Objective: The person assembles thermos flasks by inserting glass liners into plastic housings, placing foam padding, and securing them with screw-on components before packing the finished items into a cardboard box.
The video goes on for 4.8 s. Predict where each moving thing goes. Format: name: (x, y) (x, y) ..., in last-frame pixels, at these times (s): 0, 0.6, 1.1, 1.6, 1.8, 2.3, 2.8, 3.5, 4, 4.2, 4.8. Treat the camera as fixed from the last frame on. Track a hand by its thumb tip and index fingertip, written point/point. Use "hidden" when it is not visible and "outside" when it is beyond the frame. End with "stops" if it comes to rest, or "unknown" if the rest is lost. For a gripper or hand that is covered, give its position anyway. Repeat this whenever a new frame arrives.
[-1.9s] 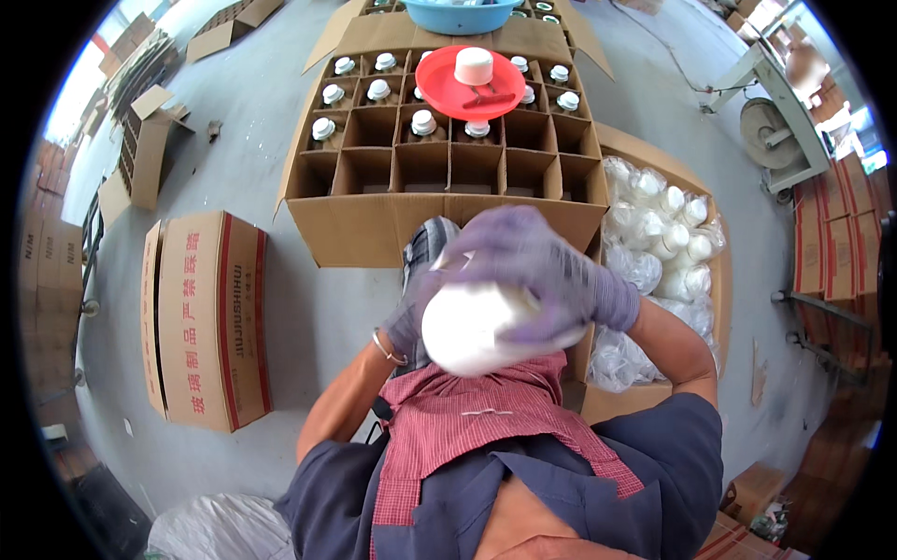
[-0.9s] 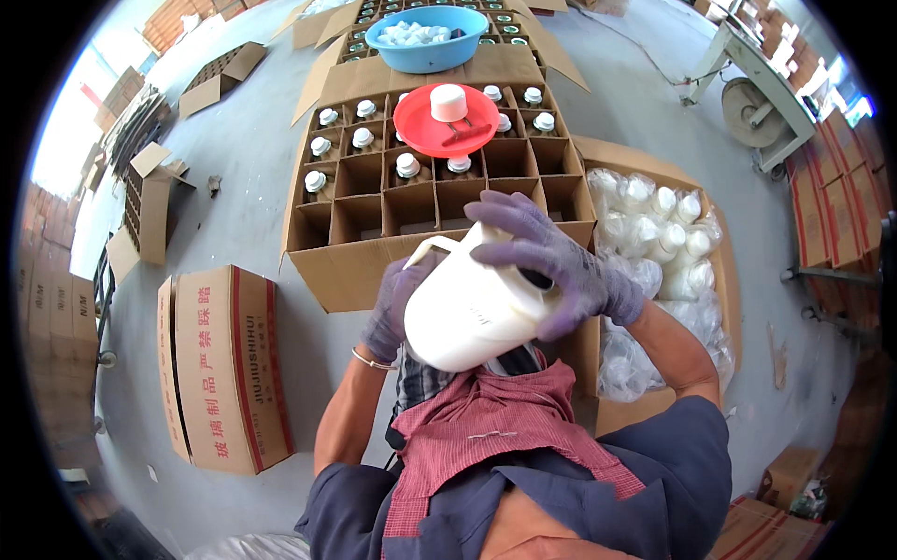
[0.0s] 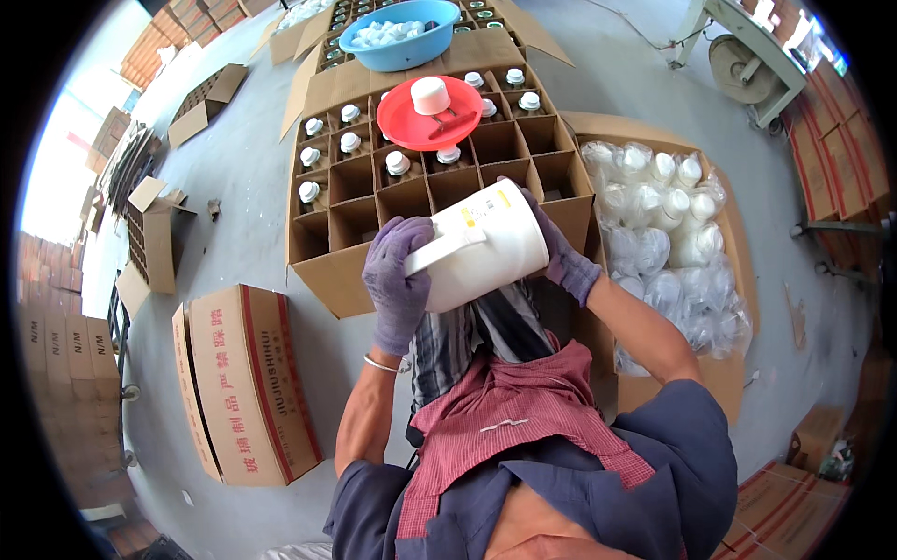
white thermos flask with handle: (479, 248) (442, 268) (410, 301) (416, 291) (423, 299) (415, 287) (365, 263) (408, 281) (491, 338) stops
white thermos cup cap: (430, 95) (430, 95) (430, 95) (430, 95) (430, 95) (430, 95) (443, 102) (461, 183) (480, 274) stops
red-handled two-prong wrench: (444, 126) (444, 126) (458, 127) (453, 224) (471, 260) (440, 200) (425, 135) stops
left hand: (415, 241)/(426, 227) (377, 246)/(397, 252) (373, 304)/(381, 301) (396, 292)/(393, 279) (393, 279)/(396, 277) (349, 294)/(342, 275) (368, 308)/(364, 290) (394, 266)/(377, 241) (396, 326)/(412, 305) (419, 260)/(423, 235) (436, 213)/(454, 226)
right hand: (520, 194)/(495, 188) (482, 269)/(445, 194) (460, 129)/(460, 125) (456, 232)/(442, 223) (474, 262)/(458, 253) (434, 211)/(444, 209) (439, 117)/(433, 92) (470, 218)/(443, 205) (549, 227)/(544, 221) (661, 212)/(661, 214) (679, 216)/(683, 214)

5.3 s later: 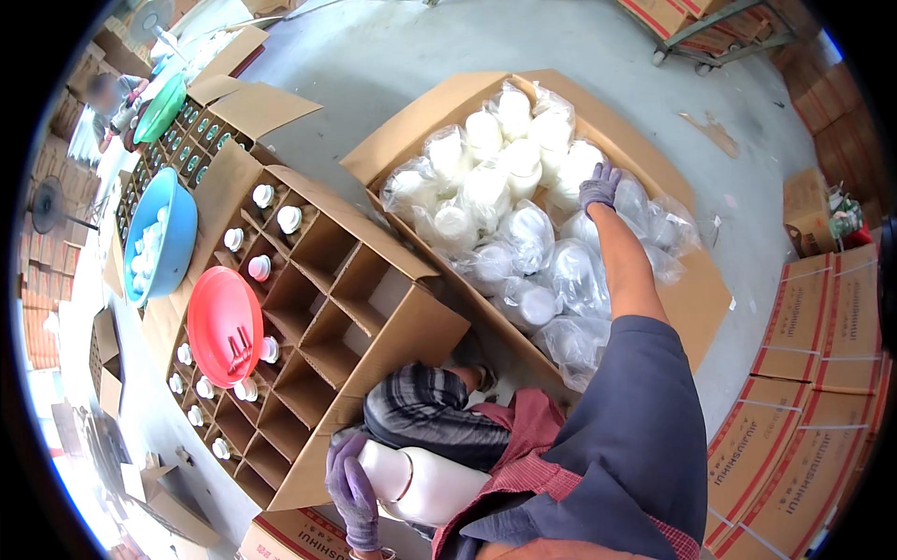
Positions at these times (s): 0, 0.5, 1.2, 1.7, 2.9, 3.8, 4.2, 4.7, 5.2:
white thermos flask with handle: (435, 486) (436, 487) (436, 487) (436, 487) (490, 443) (586, 233) (581, 216) stops
white thermos cup cap: (383, 469) (383, 472) (383, 472) (383, 472) (443, 403) hidden hidden hidden hidden
clear plastic bag: (579, 171) (553, 178) (280, 366) (325, 409) (480, 441) (586, 231) (581, 216) stops
white thermos cup cap: (584, 158) (584, 158) (584, 158) (584, 158) (584, 158) (584, 158) (563, 170) (537, 122) (311, 372)
left hand: (349, 459)/(360, 442) (298, 428)/(328, 414) (295, 293)/(275, 273) (336, 440)/(343, 420) (571, 490)/(580, 467) (467, 380)/(464, 360) (479, 398)/(476, 366) (486, 327)/(458, 289) (326, 386)/(323, 371)
right hand: (581, 188)/(586, 178) (536, 149)/(527, 135) (196, 239)/(179, 206) (421, 344)/(408, 313) (498, 382)/(502, 376) (554, 208)/(559, 201) (560, 165)/(583, 160) (546, 136)/(551, 118) (596, 151)/(598, 157)

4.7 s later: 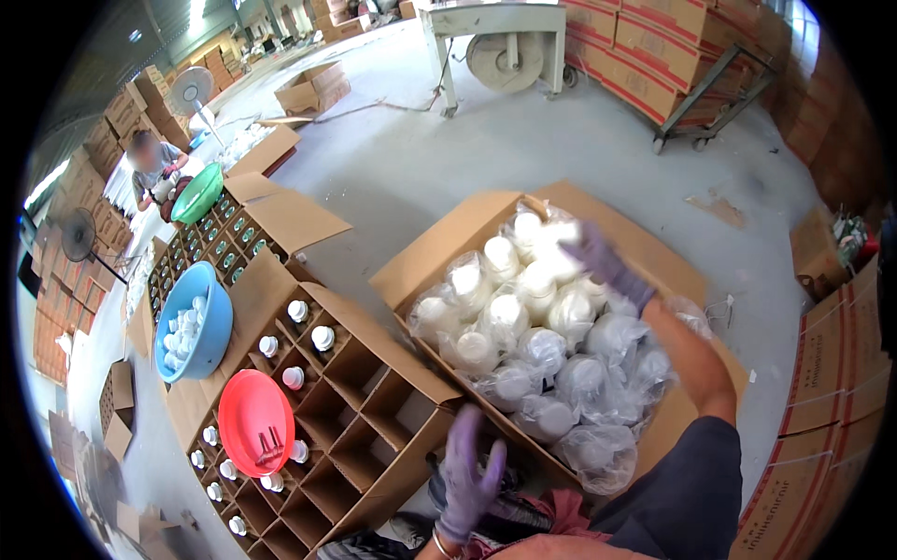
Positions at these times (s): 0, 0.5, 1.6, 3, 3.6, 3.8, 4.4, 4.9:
white thermos housing with handle: (593, 290) (593, 290) (446, 355) outside outside outside outside outside
white thermos cup cap: (562, 246) (346, 470) (247, 426) stops
white thermos base with black plug: hidden hidden (371, 398) outside outside outside outside (242, 423)
left hand: (513, 446)/(488, 413) (358, 486)/(356, 472) (380, 491)/(317, 449) outside outside outside outside/(305, 544) (314, 522)/(302, 503)
right hand: (570, 261)/(575, 239) (619, 260)/(622, 265) (556, 348)/(528, 352) outside (423, 553)/(406, 539) outside/(382, 556) (297, 534)/(287, 517) (280, 397)/(266, 369)

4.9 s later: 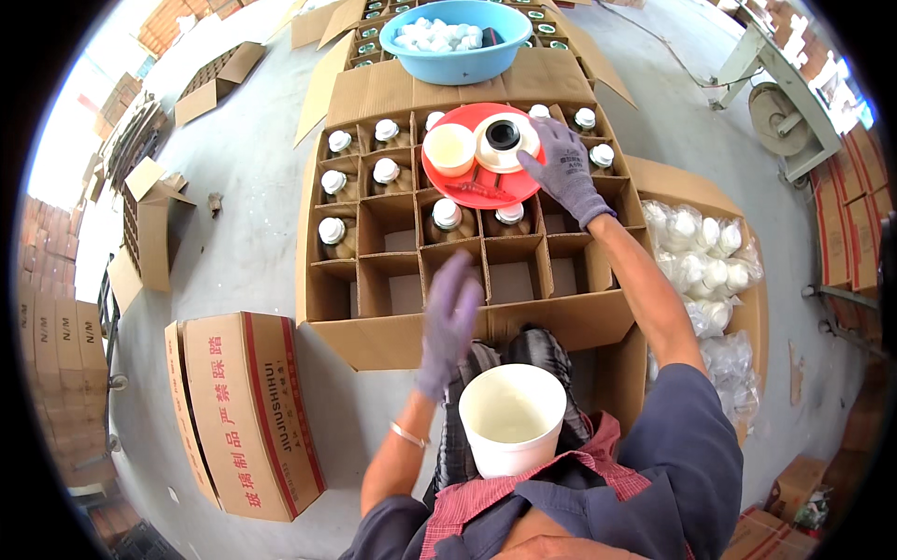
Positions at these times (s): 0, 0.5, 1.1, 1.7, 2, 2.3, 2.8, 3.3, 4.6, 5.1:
red-handled two-prong wrench: (484, 188) (569, 230) (619, 264) stops
red plastic basin: (484, 157) (573, 188) (619, 230) stops
white thermos housing with handle: (513, 423) (513, 423) (513, 423) (513, 423) (513, 423) (513, 423) (519, 448) (517, 442) (509, 406) (544, 431)
white thermos cup cap: (450, 150) (542, 190) (590, 233) stops
white thermos base with black plug: (506, 141) (590, 173) (627, 219) (627, 219) (627, 219) (627, 219) (627, 219) (627, 219) (627, 219) (610, 204)
silver glass thermos liner: (510, 218) (510, 218) (518, 211) (502, 277) (474, 364) (530, 385) (519, 410) (518, 410) hidden (550, 410)
left hand: (471, 284)/(467, 257) (533, 229)/(529, 212) (500, 275)/(503, 262) (416, 268)/(455, 232) (427, 329)/(435, 280) (531, 389)/(514, 327) (520, 427)/(518, 366) (512, 425)/(526, 375) (460, 399)/(449, 376) (552, 409)/(515, 394)
right hand: (526, 156)/(536, 126) (625, 216)/(618, 199) (505, 208)/(504, 193) (554, 296)/(571, 256) (679, 507)/(666, 484) outside (739, 499)/(765, 484) (632, 442)/(645, 414) (559, 446)/(575, 388) (612, 202)/(607, 174)

